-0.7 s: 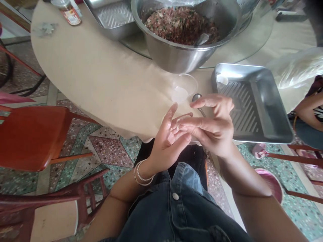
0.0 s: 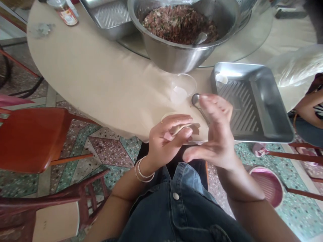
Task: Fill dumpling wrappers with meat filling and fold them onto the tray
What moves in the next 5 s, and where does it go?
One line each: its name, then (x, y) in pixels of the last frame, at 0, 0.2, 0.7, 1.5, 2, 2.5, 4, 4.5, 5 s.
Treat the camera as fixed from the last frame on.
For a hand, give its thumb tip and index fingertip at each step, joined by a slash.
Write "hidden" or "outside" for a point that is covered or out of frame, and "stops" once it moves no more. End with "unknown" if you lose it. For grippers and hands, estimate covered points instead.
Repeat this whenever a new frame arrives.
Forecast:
white filled dumpling: (182, 129) (185, 127) (188, 130) (185, 129) (186, 127) (185, 130) hidden (217, 80) (227, 81)
left hand: (189, 131)/(193, 122) (180, 125)/(184, 117) (181, 126)/(187, 126) (180, 122)/(186, 126) (178, 123)/(180, 110) (170, 116)/(188, 112) (165, 115)/(177, 111) (163, 114)/(164, 107) (168, 121)/(171, 115)
right hand: (181, 161)/(196, 105) (184, 159)/(194, 109) (170, 165)/(191, 114) (166, 168)/(196, 119) (188, 129)/(185, 120) (199, 129)/(189, 116) unknown

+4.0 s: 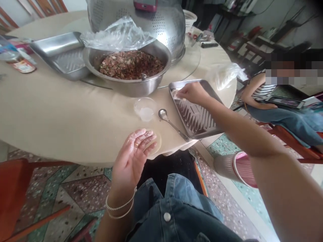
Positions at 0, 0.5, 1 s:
left hand: (132, 139)/(142, 132) (132, 138)/(133, 131) (141, 141)/(144, 134)

